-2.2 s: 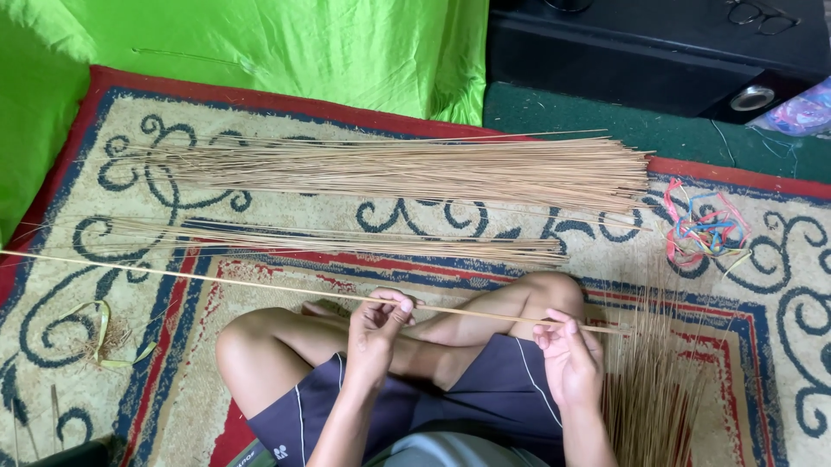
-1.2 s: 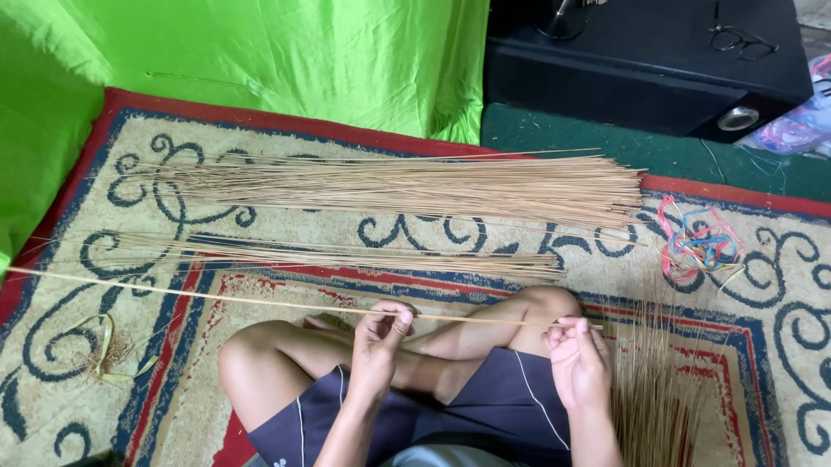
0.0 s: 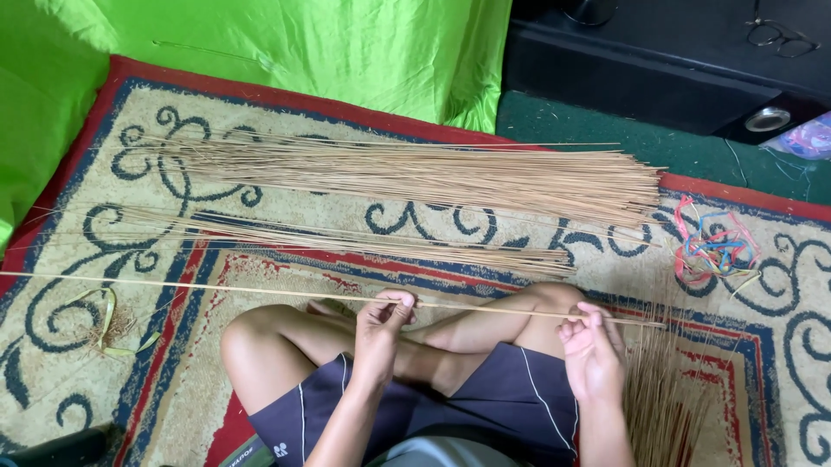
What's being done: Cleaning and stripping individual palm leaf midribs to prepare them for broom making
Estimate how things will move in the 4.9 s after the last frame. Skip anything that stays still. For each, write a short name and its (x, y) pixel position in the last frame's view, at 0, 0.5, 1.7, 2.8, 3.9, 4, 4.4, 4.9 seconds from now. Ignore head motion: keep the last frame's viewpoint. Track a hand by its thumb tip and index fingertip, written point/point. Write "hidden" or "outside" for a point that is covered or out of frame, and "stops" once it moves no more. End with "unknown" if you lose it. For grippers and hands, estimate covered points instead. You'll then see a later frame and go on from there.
single thin tan palm midrib: (327, 296) (316, 240) (345, 217) hidden hidden hidden hidden hidden
single thin tan palm midrib: hidden hidden hidden (442, 190) (442, 183) (442, 188) (470, 219) (521, 259)
left hand: (408, 300)/(415, 300) (384, 240)/(395, 245) (403, 217)/(400, 222) (411, 210)/(410, 217) (412, 245)/(418, 245) (408, 254)/(414, 255) (388, 269)/(396, 269) (379, 277)/(394, 272)
right hand: (593, 318)/(584, 305) (602, 270)/(591, 262) (587, 239)/(587, 236) (565, 220)/(567, 217) (563, 222)/(563, 215) (567, 227)/(564, 218) (592, 256)/(590, 248) (641, 295)/(640, 281)

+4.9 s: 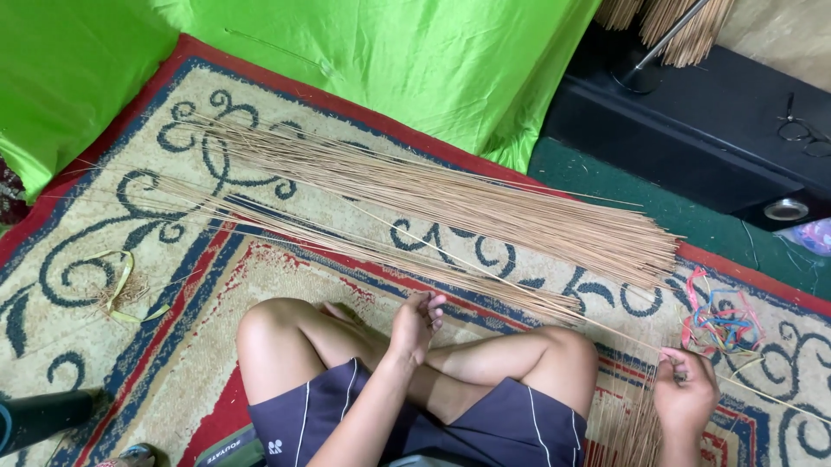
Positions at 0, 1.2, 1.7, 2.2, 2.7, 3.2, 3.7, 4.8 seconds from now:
single thin tan palm midrib: (552, 305) (519, 311) (515, 311) (491, 299) (465, 314) (508, 345) (526, 380) (515, 365)
left hand: (419, 296)/(434, 294) (395, 259)/(403, 253) (402, 265)/(417, 269) (407, 274)/(420, 275) (400, 290)/(415, 294) (397, 299)/(412, 307) (426, 326)/(445, 344) (434, 326)/(453, 340)
right hand: (668, 364)/(669, 350) (695, 392)/(694, 370) (729, 390)/(754, 380) (747, 380)/(767, 362) (650, 355)/(636, 348) (699, 409)/(681, 397) (651, 419)/(633, 412) (621, 403)/(606, 391)

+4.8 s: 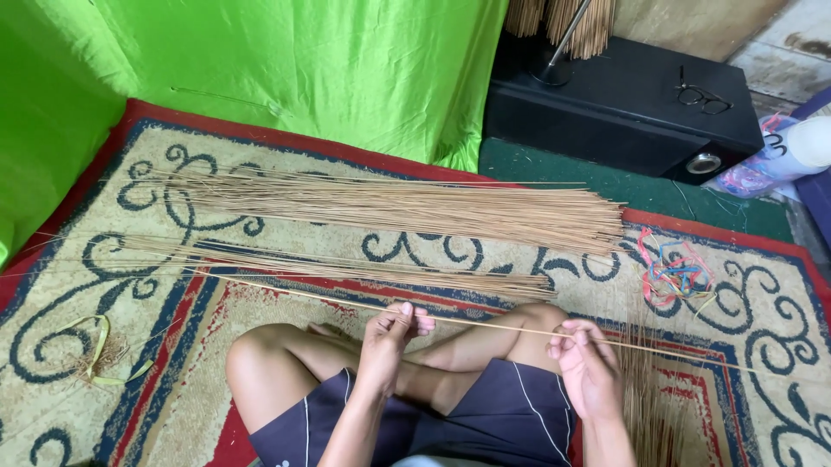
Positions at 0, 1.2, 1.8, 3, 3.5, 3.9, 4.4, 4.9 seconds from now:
single thin tan palm midrib: (483, 324) (483, 310) (470, 313) (465, 306) (470, 312) (469, 306) (475, 317) (468, 309)
left hand: (406, 307)/(425, 316) (338, 282)/(361, 284) (319, 280)/(340, 281) (384, 301)/(392, 296) (422, 303)/(428, 300) (396, 295)/(402, 292) (421, 303)/(425, 298) (366, 291)/(370, 288)
right hand: (579, 334)/(564, 328) (628, 321)/(608, 321) (631, 322)/(613, 322) (569, 318)/(551, 312) (538, 322)/(521, 318) (565, 327)/(548, 318) (544, 333)/(530, 325) (577, 331)/(564, 322)

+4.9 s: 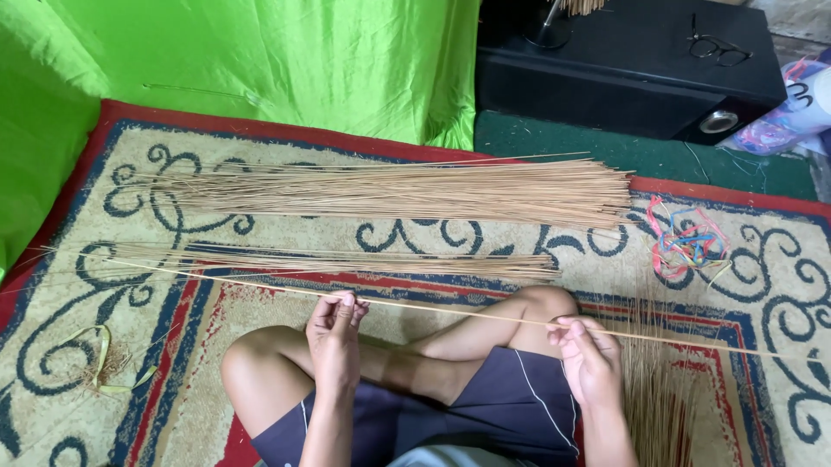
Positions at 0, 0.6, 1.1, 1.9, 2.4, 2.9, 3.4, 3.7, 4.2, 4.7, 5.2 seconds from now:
single thin tan palm midrib: (457, 311) (455, 311) (457, 305) (433, 304) (437, 307) (415, 304) (391, 302) (395, 303) (421, 322) (389, 308) (379, 304)
left hand: (348, 300)/(352, 296) (352, 298)/(362, 294) (358, 298)/(362, 295) (357, 300)/(360, 296) (333, 293)/(338, 289) (335, 290)/(342, 282) (330, 293)/(340, 291) (334, 293)/(345, 290) (413, 315)/(421, 312) (355, 301)/(361, 298) (397, 303)/(403, 300)
right hand: (576, 328)/(562, 319) (581, 323)/(563, 314) (605, 324)/(591, 317) (628, 329)/(619, 318) (625, 330)/(611, 322) (577, 326)/(561, 318) (606, 322)/(591, 318) (614, 325)/(598, 320) (517, 332)/(498, 331) (579, 325)/(563, 321) (555, 323)/(541, 317)

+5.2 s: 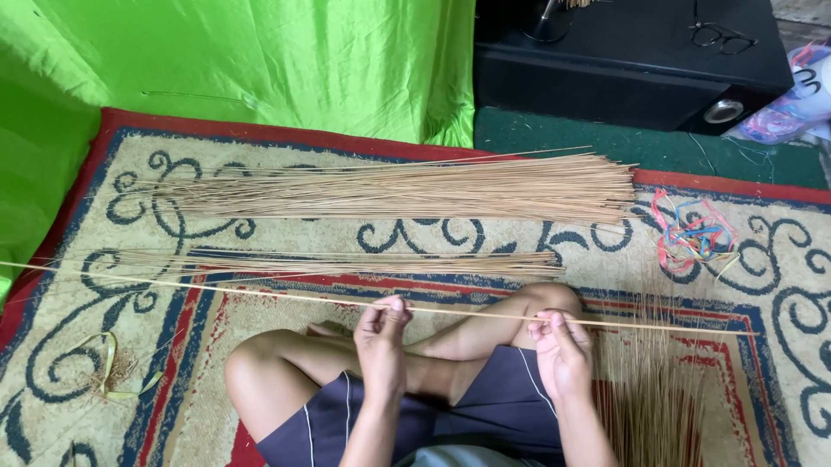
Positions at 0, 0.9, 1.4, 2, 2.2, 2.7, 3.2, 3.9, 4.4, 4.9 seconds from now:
single thin tan palm midrib: (379, 306) (356, 302) (359, 315) (374, 312) (378, 312) (384, 321) (395, 320) (396, 324) (420, 323) (435, 325)
left hand: (397, 304)/(403, 301) (394, 308)/(398, 303) (422, 317)/(429, 312) (440, 318)/(444, 310) (440, 314)/(449, 312) (440, 318)/(444, 313) (434, 320)/(441, 316) (425, 319)/(437, 323) (420, 314)/(433, 319) (430, 317)/(442, 326)
right hand: (556, 318)/(543, 313) (598, 322)/(581, 320) (630, 323)/(610, 320) (624, 327)/(607, 322) (599, 324)/(581, 324) (587, 325)/(568, 322) (582, 329)/(570, 324) (588, 325)/(570, 324) (576, 330)/(561, 327) (558, 329)/(541, 327)

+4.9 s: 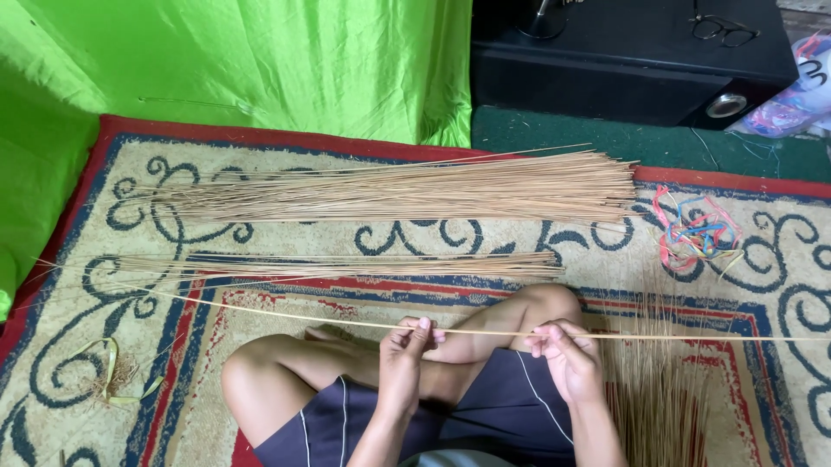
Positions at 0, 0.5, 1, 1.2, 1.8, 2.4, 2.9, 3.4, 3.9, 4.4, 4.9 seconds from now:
single thin tan palm midrib: (431, 330) (431, 331) (431, 327) (431, 328) (432, 316) (434, 319) (446, 319) (465, 326) stops
left hand: (425, 322)/(438, 331) (421, 322)/(437, 327) (417, 319)/(432, 319) (420, 323)/(432, 324) (385, 310)/(398, 310) (397, 312)/(405, 310) (374, 308)/(392, 307) (420, 318)/(431, 315) (419, 321)/(428, 321) (390, 312)/(405, 311) (391, 313)/(405, 308)
right hand: (556, 331)/(539, 330) (557, 333)/(539, 330) (572, 331)/(559, 326) (565, 333)/(552, 327) (552, 322)/(539, 319) (566, 333)/(550, 327) (574, 328)/(559, 322) (556, 334)/(542, 327) (558, 336)/(541, 329) (570, 331)/(555, 325) (570, 337)/(553, 331)

